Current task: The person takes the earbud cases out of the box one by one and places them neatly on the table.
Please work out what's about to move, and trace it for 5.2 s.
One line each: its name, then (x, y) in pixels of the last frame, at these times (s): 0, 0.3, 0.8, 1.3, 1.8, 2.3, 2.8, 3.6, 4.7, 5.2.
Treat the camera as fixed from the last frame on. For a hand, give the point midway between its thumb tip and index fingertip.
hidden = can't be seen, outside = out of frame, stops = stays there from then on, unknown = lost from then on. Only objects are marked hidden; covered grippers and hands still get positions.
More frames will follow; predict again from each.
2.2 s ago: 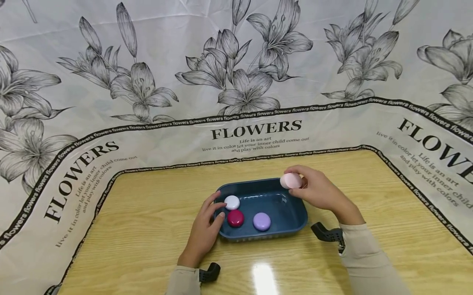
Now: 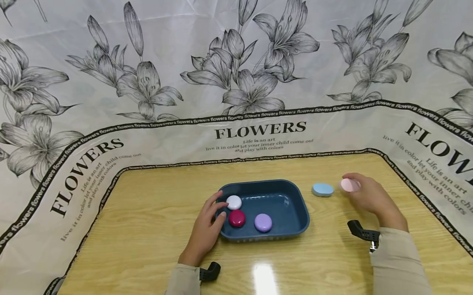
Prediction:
right hand: (349, 184) (351, 185) (349, 186) (347, 186) (345, 184) (346, 183) (347, 184) (351, 184) (356, 179) (349, 171)

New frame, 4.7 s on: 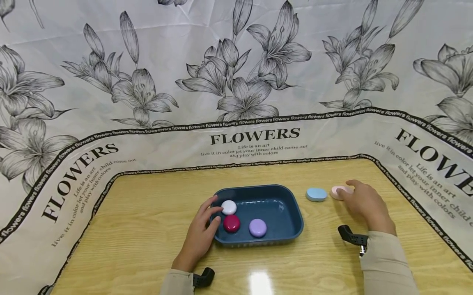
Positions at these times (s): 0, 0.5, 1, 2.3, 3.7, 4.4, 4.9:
right hand: (348, 184) (342, 176) (309, 173) (285, 187) (267, 217) (261, 217) (260, 219)

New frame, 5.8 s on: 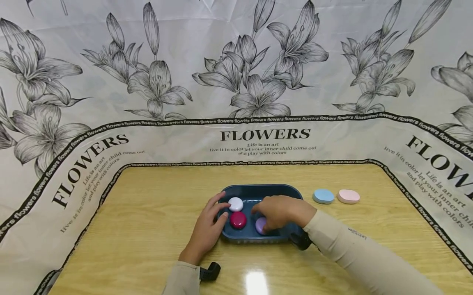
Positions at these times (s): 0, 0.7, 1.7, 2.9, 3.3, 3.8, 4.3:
purple round earbud case: (262, 225) (263, 226) (264, 225) (265, 214) (266, 211) (272, 206) (283, 201)
right hand: (264, 223) (266, 224) (270, 224) (273, 211) (273, 210) (275, 205) (284, 197)

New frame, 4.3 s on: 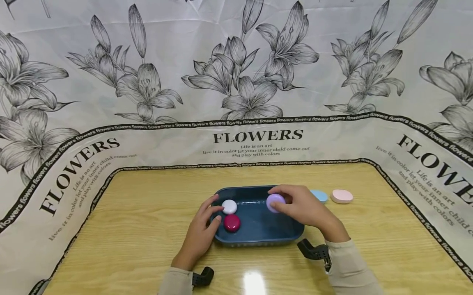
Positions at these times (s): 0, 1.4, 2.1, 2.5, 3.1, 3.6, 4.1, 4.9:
purple round earbud case: (276, 202) (295, 199) (306, 201) (314, 200) (325, 200) (328, 202) (332, 206) (326, 217)
right hand: (276, 198) (297, 194) (312, 195) (321, 194) (332, 194) (335, 196) (335, 200) (327, 207)

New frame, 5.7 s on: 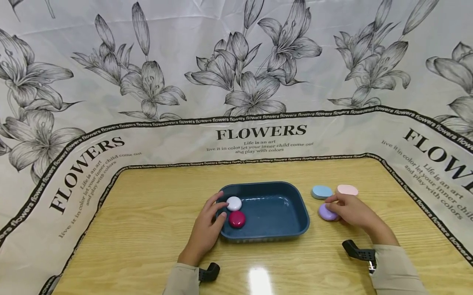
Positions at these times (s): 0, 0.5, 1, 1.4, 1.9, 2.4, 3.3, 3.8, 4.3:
right hand: (331, 204) (330, 203) (331, 205) (332, 204) (334, 201) (334, 203) (334, 195) (314, 189) (291, 191)

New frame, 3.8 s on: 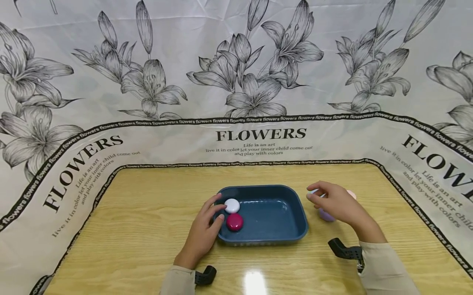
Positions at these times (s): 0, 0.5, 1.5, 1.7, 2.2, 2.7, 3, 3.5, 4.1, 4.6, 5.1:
right hand: (312, 192) (289, 194) (264, 199) (257, 197) (246, 201) (241, 206) (239, 208) (240, 210) stops

